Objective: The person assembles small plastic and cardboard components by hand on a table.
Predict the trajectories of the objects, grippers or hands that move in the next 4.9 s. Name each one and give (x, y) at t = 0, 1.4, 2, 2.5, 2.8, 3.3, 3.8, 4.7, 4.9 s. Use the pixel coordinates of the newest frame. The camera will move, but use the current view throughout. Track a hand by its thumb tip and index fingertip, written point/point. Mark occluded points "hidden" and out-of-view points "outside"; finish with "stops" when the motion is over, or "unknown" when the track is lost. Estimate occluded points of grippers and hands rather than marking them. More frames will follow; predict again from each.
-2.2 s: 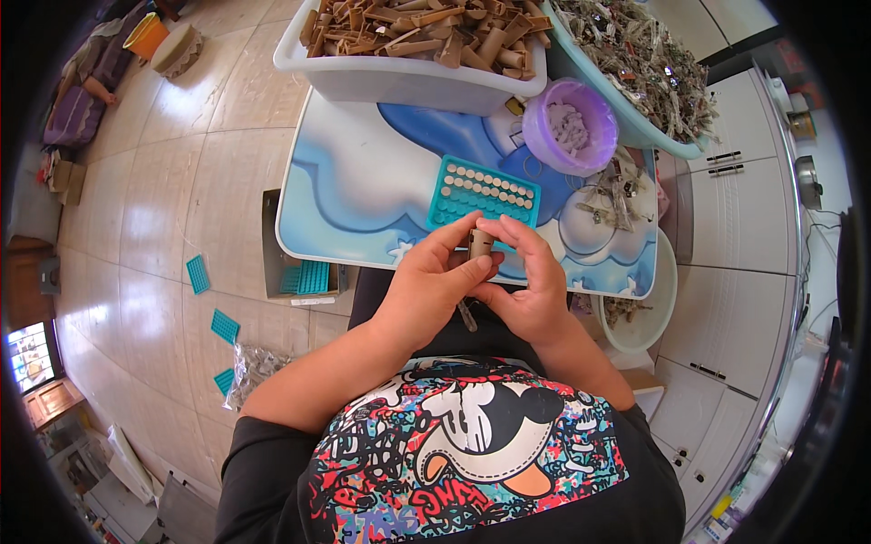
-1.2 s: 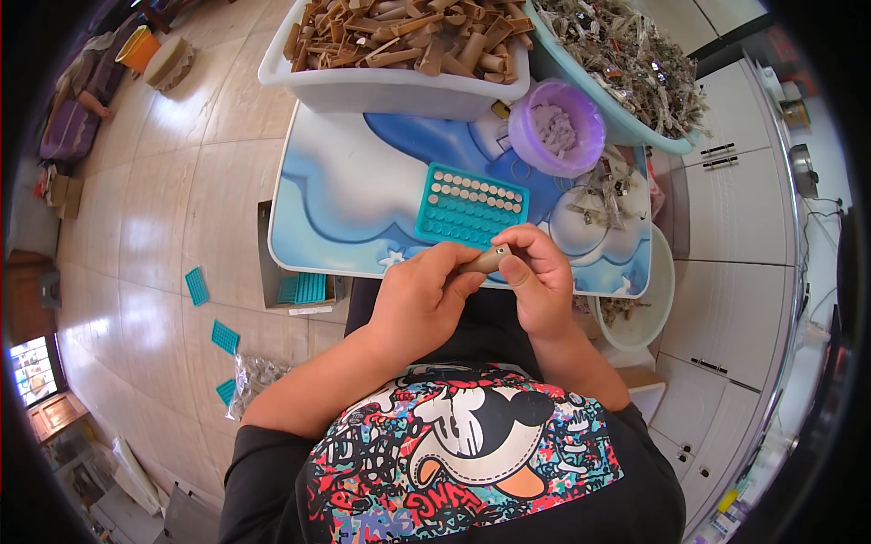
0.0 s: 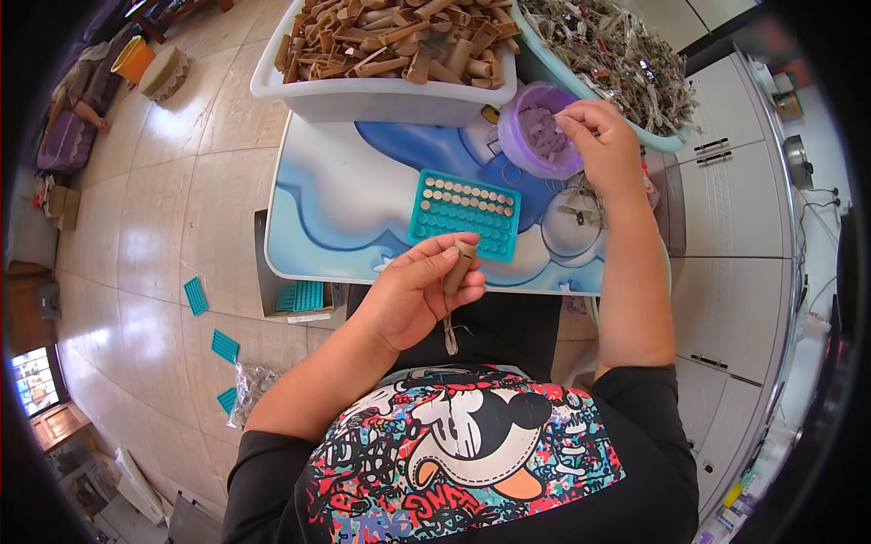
brown cork-shaped light with wire: (459, 268) (458, 265) (461, 267) (460, 270) (459, 273) (481, 261) (507, 247) hidden hidden
small white plastic piece: (558, 128) (480, 251) (477, 255) (473, 259) hidden hidden hidden hidden hidden
left hand: (449, 248)/(472, 239) (447, 244)/(464, 234) (449, 245)/(464, 235) (451, 248)/(463, 240) (455, 260)/(465, 249) (456, 265)/(465, 235) (471, 245)/(475, 230) outside/(329, 0) (379, 10)/outside
right hand: (562, 122)/(563, 120) (493, 258)/(494, 249) (483, 261)/(490, 247) (479, 265)/(486, 258) (472, 265)/(481, 256) (477, 277)/(489, 250) (507, 260)/(512, 243) (657, 252)/(662, 245) (666, 244)/(670, 236)

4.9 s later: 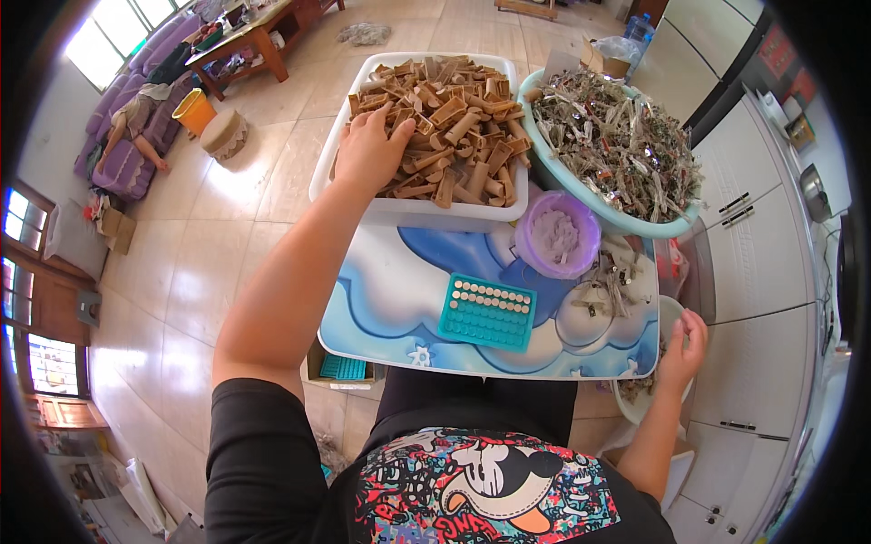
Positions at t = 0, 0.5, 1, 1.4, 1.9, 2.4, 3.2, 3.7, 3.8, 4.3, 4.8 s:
teal button-battery tray: (487, 311) (487, 311) (487, 311) (487, 311) (487, 311) (487, 311) (487, 311) (487, 311) (481, 312) (498, 320) (500, 328)
handful of brown plastic shells: hidden hidden (396, 117) (405, 109) (382, 100) (349, 97) (357, 281) (395, 295) stops
handful of brown plastic shells: hidden hidden (445, 104) (451, 98) (462, 79) (451, 117) (409, 260) (415, 257) stops
brown plastic housing half: hidden hidden hidden hidden hidden (332, 87) (329, 262) (375, 249) (376, 249) (366, 250) (441, 328)
left hand: (413, 125)/(381, 108) (419, 129)/(389, 109) (415, 125)/(397, 105) (420, 114)/(406, 100) (402, 102)/(392, 102) (355, 84)/(353, 84) (351, 256)/(348, 250) (386, 245)/(389, 239) (388, 243)/(394, 236) (380, 249)/(391, 239) (427, 310)/(459, 305)
right hand: (678, 323)/(683, 314) (489, 171)/(501, 119) (443, 120)/(451, 85) (441, 110)/(452, 88) (445, 90)/(453, 76) (433, 126)/(439, 97) (405, 261)/(401, 237) (460, 286)/(463, 278) (466, 321)/(475, 313) (505, 360)/(511, 353) (573, 318)/(577, 315)

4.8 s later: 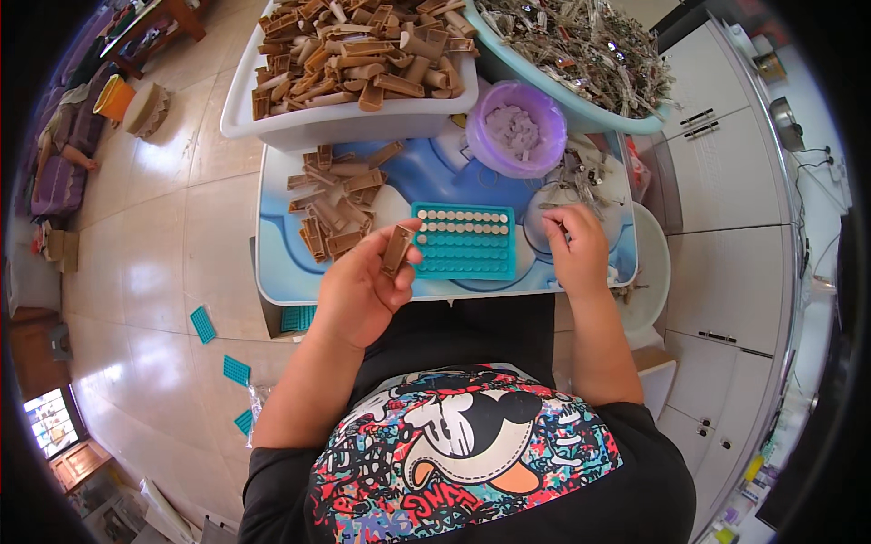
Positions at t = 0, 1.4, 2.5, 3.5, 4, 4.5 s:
brown plastic housing half: (396, 250) hidden hidden hidden (565, 160) (563, 152)
bundled LED wire with contacts: hidden (591, 203) (608, 200) (605, 181) (592, 153) (592, 141)
left hand: (376, 231)/(414, 221) (319, 219)/(301, 208) (294, 197)/(303, 190) (596, 181)/(587, 173) (582, 168)/(577, 163) (583, 156)/(579, 152)
right hand: (547, 224)/(551, 220) (590, 230)/(597, 223) (634, 193)/(635, 185) (621, 191)/(633, 172) (635, 198)/(635, 187) (657, 198)/(656, 188)

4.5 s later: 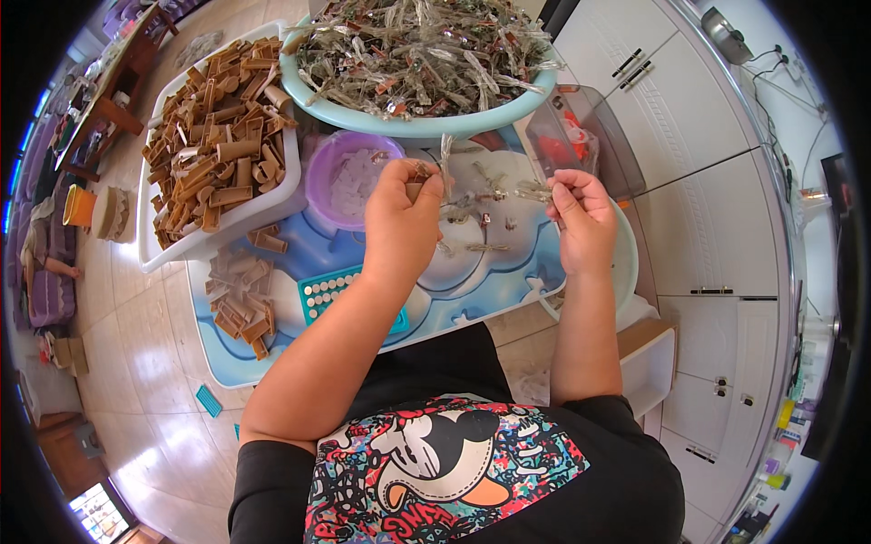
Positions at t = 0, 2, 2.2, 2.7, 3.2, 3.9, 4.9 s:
brown plastic housing half: (415, 184) hidden hidden hidden (338, 353) (345, 361) (316, 347)
bundled LED wire with contacts: (446, 156) (371, 393) (359, 409) (353, 400) (357, 410) (356, 415) (348, 401)
left hand: (439, 178)/(436, 175) (363, 329)/(386, 325) (365, 357)/(384, 355) (319, 335)/(349, 323) (307, 328)/(343, 313) (327, 338)/(346, 315) (297, 332)/(299, 320)
right hand: (558, 186)/(555, 173) (392, 343)/(387, 328) (373, 342)/(367, 331) (364, 335)/(363, 330) (345, 340)/(347, 335) (343, 346)/(344, 343) (341, 376)/(339, 370)

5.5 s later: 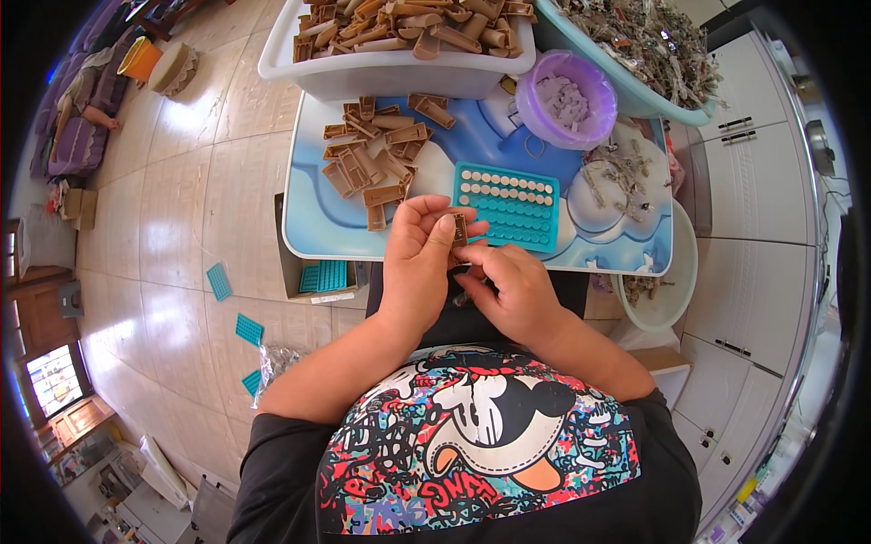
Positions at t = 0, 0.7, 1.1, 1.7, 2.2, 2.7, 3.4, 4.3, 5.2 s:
bundled LED wire with contacts: (461, 298) (459, 289) (453, 293) (454, 297) (452, 299) (468, 301) (464, 300) (462, 293) (454, 282)
left hand: (445, 215)/(447, 203) (450, 226)/(460, 216) (446, 221)/(454, 211) (444, 218)/(452, 208) stops
right hand: (466, 281)/(464, 257) (472, 267)/(472, 252) (466, 274)/(481, 267) (471, 273)/(479, 261) (463, 276)/(466, 256) (476, 269)/(477, 252) (469, 270)/(464, 257) (476, 253)/(470, 243) (477, 214)/(476, 200)

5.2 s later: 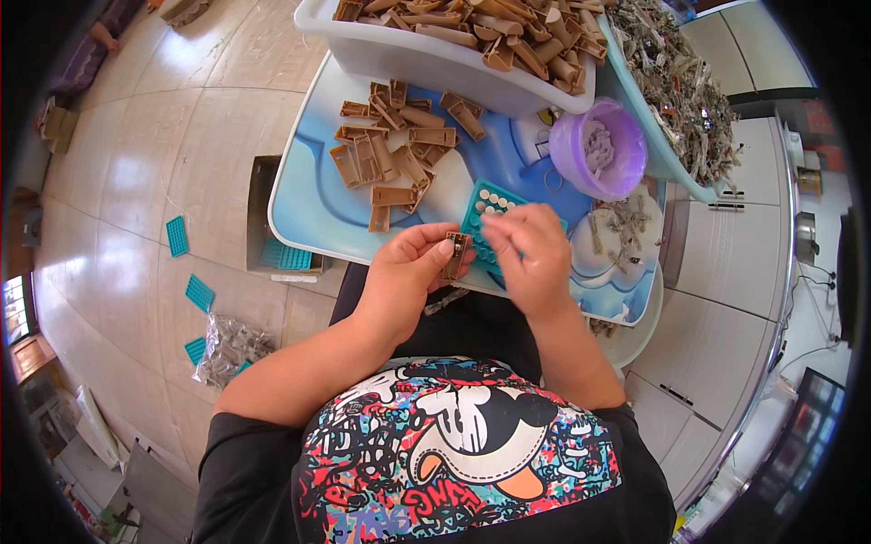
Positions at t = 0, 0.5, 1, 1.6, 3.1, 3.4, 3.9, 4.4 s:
brown plastic housing half: (455, 254) (453, 254) (454, 258) (452, 255) (439, 268) (427, 257) (455, 272) (465, 281)
bundled LED wire with contacts: (445, 301) (446, 301) (447, 304) (446, 303) (444, 314) (438, 307) (454, 322) (453, 329)
brown plastic cover half: hidden hidden hidden hidden hidden (435, 148) (474, 267) (480, 289)
silver button battery: (486, 219) (471, 233) (458, 240) (457, 244) hidden hidden hidden hidden
left hand: (448, 240)/(457, 229) (446, 239)/(457, 230) (449, 242)/(457, 233) (445, 237)/(456, 231) (439, 242)/(446, 239) (425, 229)/(436, 227) (454, 240)/(470, 240) (457, 241)/(491, 247)
right hand: (485, 237)/(490, 224) (481, 237)/(490, 230) (470, 248)/(476, 241) (499, 214)/(502, 199) (428, 176)/(444, 171) (456, 163)/(464, 162) (475, 294)/(487, 263) (472, 322)/(496, 270)

